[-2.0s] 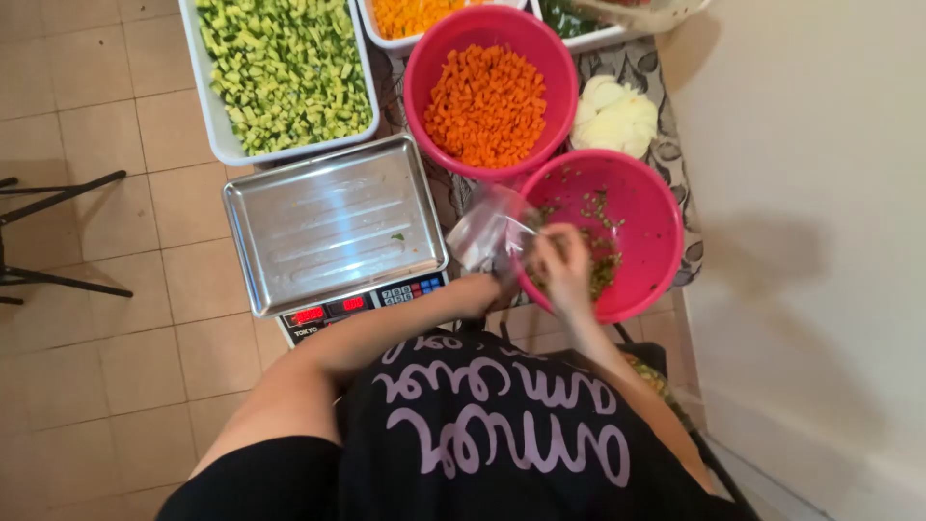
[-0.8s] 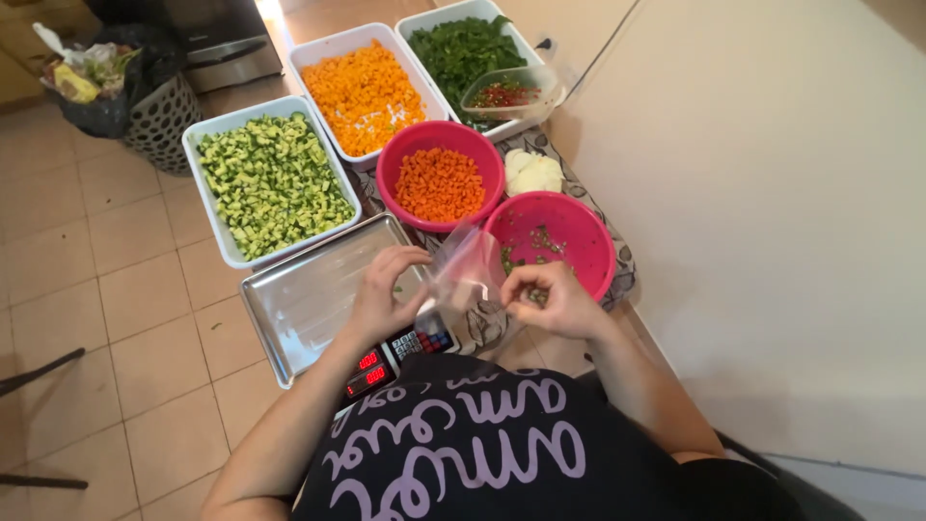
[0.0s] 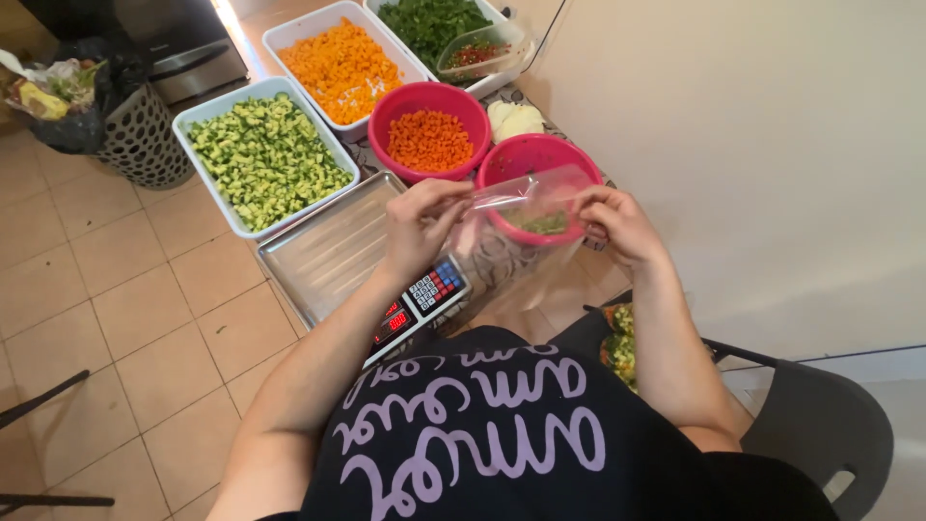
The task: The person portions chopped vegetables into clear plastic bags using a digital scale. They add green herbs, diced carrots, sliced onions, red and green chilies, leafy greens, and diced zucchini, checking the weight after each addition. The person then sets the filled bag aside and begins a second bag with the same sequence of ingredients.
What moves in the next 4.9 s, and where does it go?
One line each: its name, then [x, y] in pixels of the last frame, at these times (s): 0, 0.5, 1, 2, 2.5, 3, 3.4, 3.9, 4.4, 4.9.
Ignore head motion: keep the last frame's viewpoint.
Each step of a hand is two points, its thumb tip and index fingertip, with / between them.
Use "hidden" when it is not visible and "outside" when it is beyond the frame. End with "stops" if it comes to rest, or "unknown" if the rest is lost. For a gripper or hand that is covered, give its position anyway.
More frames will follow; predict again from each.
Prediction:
clear plastic bag: [521, 239] [455, 245] [484, 239] [473, 294] [495, 272] [507, 286] [448, 234] [490, 213] [525, 213] [578, 187]
handful of chopped green herbs: hidden hidden hidden hidden hidden hidden hidden [526, 253] [518, 257] [590, 227]
left hand: [469, 202]/[471, 187] [465, 183]/[468, 176] [422, 194]/[418, 175] [457, 291]/[468, 280] [460, 306]/[483, 270] [488, 328]/[524, 287] [440, 229]/[425, 182] [517, 229]/[489, 207] [527, 210]/[501, 179] [597, 183]/[577, 125]
right hand: [582, 213]/[573, 207] [485, 205]/[484, 170] [505, 213]/[516, 216] [500, 309]/[490, 298] [485, 303]/[473, 292] [494, 268]/[493, 248] [558, 215]/[550, 203] [528, 240]/[547, 225] [526, 246]/[528, 236] [606, 207]/[588, 203]

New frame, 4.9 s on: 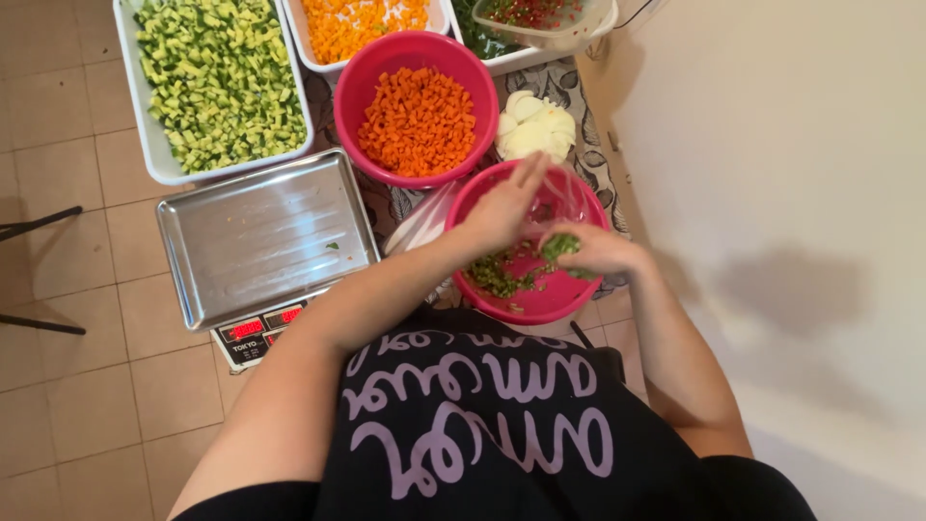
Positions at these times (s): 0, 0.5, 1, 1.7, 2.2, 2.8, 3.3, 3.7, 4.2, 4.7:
clear plastic bag: [557, 205] [550, 227] [379, 208] [362, 180] [280, 206] [296, 196] stops
handful of chopped green herbs: [561, 250] [486, 236] [396, 219] [365, 193] [283, 211] [296, 203] stops
left hand: [547, 234]/[550, 153] [531, 247]/[517, 187] [312, 249]/[262, 188] [355, 319]/[353, 296] [340, 334]/[343, 309] [321, 359]/[321, 352] [289, 358]/[278, 351] [273, 356]/[265, 351] [278, 342]/[272, 336] [308, 327]/[303, 325]
right hand: [558, 257]/[546, 239] [542, 231]/[543, 210] [378, 266]/[369, 218] [347, 232]/[335, 168] [266, 202]/[246, 183] [491, 248]/[488, 239] [440, 161]/[443, 135] [390, 131]/[425, 79] [437, 131]/[441, 121] [449, 97]/[456, 94]

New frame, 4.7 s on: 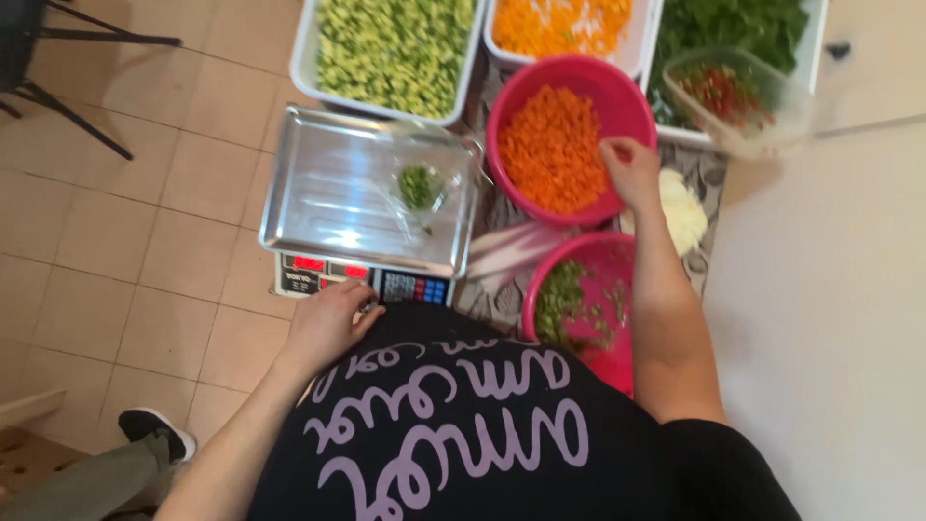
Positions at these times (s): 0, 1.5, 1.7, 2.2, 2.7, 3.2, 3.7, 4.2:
clear plastic bag: [424, 182] [424, 182] [424, 182] [400, 175] [381, 171] [373, 168] stops
handful of chopped green herbs: hidden [618, 274] [515, 173] hidden hidden hidden hidden hidden
left hand: [380, 314]/[374, 308] [433, 233]/[428, 226] [415, 174]/[421, 136] [378, 139]/[382, 101] [342, 147]/[356, 101] [291, 247]/[264, 187] [272, 316]/[244, 288] [250, 319]/[231, 295]
right hand: [600, 152]/[605, 150] [625, 235]/[610, 244] [523, 135]/[514, 138] [414, 161]/[420, 143] [413, 179]/[414, 158] [580, 163]/[587, 148] [515, 175]/[561, 136] [539, 169]/[564, 148]

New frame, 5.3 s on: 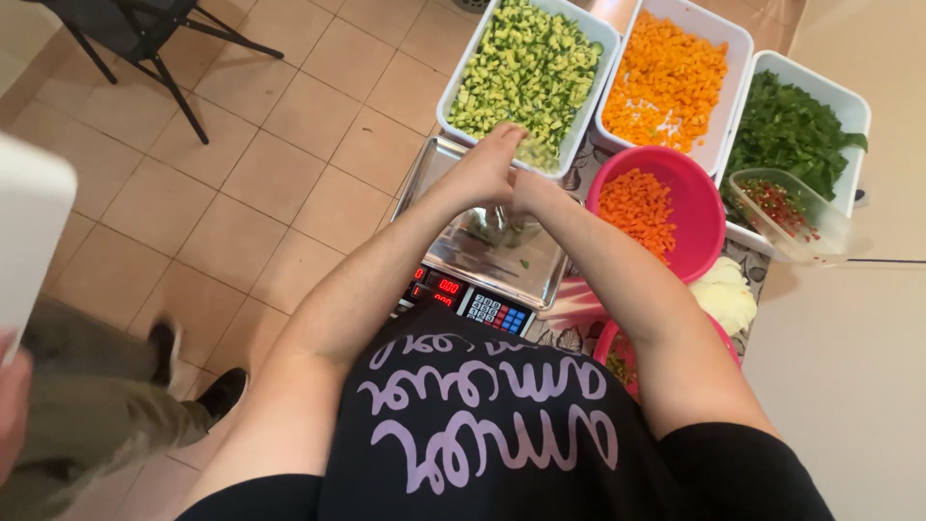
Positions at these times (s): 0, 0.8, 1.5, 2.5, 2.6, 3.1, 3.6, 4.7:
clear plastic bag: [502, 214] [532, 210] [532, 210] [517, 212] [517, 213] [506, 217] [530, 216] [540, 226]
left hand: [504, 191]/[523, 133] [506, 198]/[508, 161] [413, 311]/[400, 280] [388, 265]/[382, 233] [377, 248]/[377, 228] [462, 235]/[461, 218] [517, 232]/[516, 188] [511, 213]/[543, 178]
right hand: [495, 209]/[490, 187] [612, 164]/[599, 151] [614, 251]/[617, 242] [542, 190]/[539, 182] [535, 197]/[533, 186] [575, 190]/[576, 174] [624, 169]/[637, 201] [593, 245]/[614, 244]

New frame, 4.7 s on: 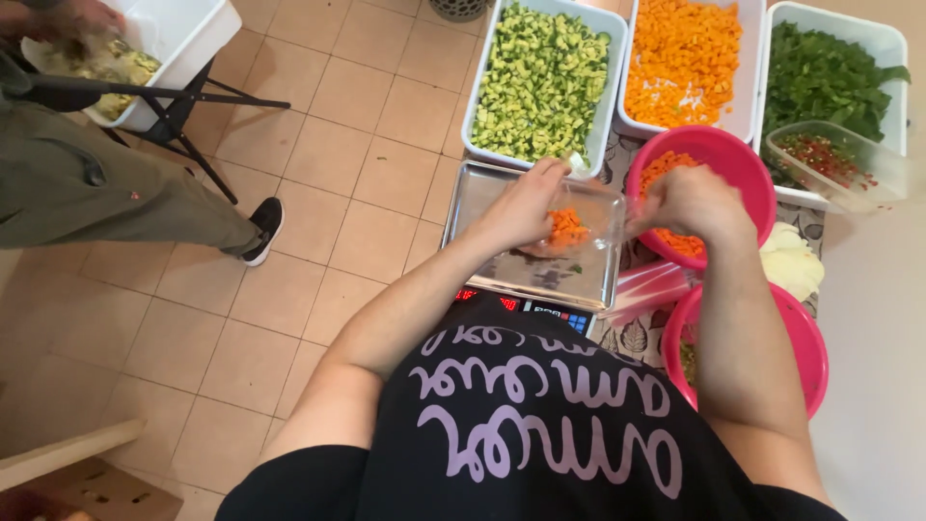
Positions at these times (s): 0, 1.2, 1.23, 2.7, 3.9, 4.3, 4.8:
clear plastic bag: [572, 220] [522, 208] stops
left hand: [541, 213]/[567, 172] [387, 289]/[378, 282] [389, 288]/[380, 280] [376, 288]/[360, 296] [402, 281]/[394, 290] [411, 274]/[403, 283] [408, 265]/[415, 272]
right hand: [630, 231]/[651, 225] [633, 301]/[638, 267] [633, 302]/[639, 269] [614, 338]/[618, 312] [628, 337]/[630, 316] [640, 325]/[640, 308] [783, 269]/[781, 259]

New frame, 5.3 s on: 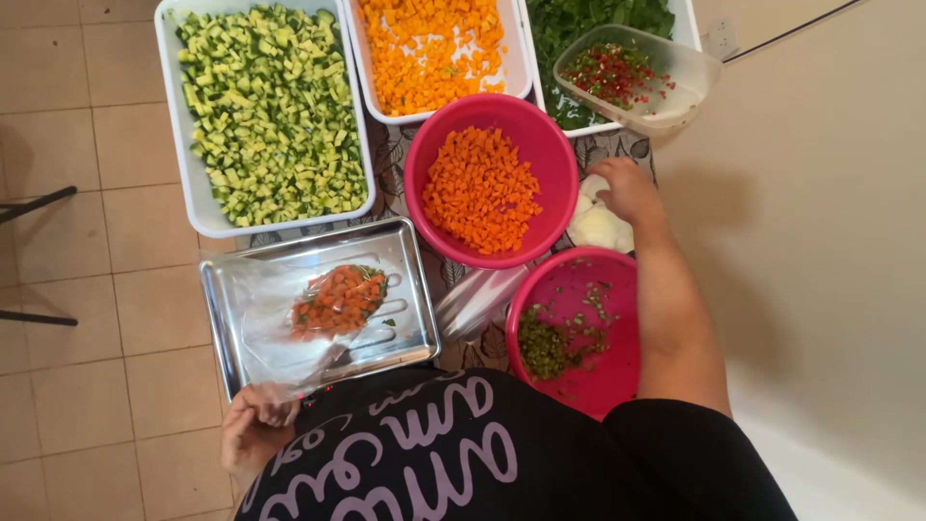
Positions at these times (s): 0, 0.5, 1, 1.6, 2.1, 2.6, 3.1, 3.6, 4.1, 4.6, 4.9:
clear plastic bag: [318, 304] [318, 304] [318, 304] [334, 325] [362, 302] [371, 289] [374, 285] [381, 282] [377, 288] [357, 307] [331, 330]
handful of white onion slices: [595, 188] [612, 184] [431, 248] [222, 339] hidden hidden hidden hidden hidden hidden [272, 409]
left hand: [250, 412]/[260, 420] [254, 413]/[259, 420] [282, 347]/[243, 325] [292, 336]/[287, 302] [308, 322]/[311, 260] [315, 324]/[312, 261] [320, 329]/[321, 266] [342, 313]/[334, 256] [348, 310]/[335, 252] [327, 325]/[306, 273] [264, 462]/[234, 397]
right hand: [602, 197]/[589, 170] [615, 198]/[607, 173] [449, 265]/[434, 216] [260, 319]/[258, 279] [350, 257]/[347, 249] [365, 254]/[373, 233] [384, 236]/[386, 229] [384, 238]/[396, 236] [379, 248]/[393, 236] [369, 259]/[387, 243] [336, 306]/[348, 292]

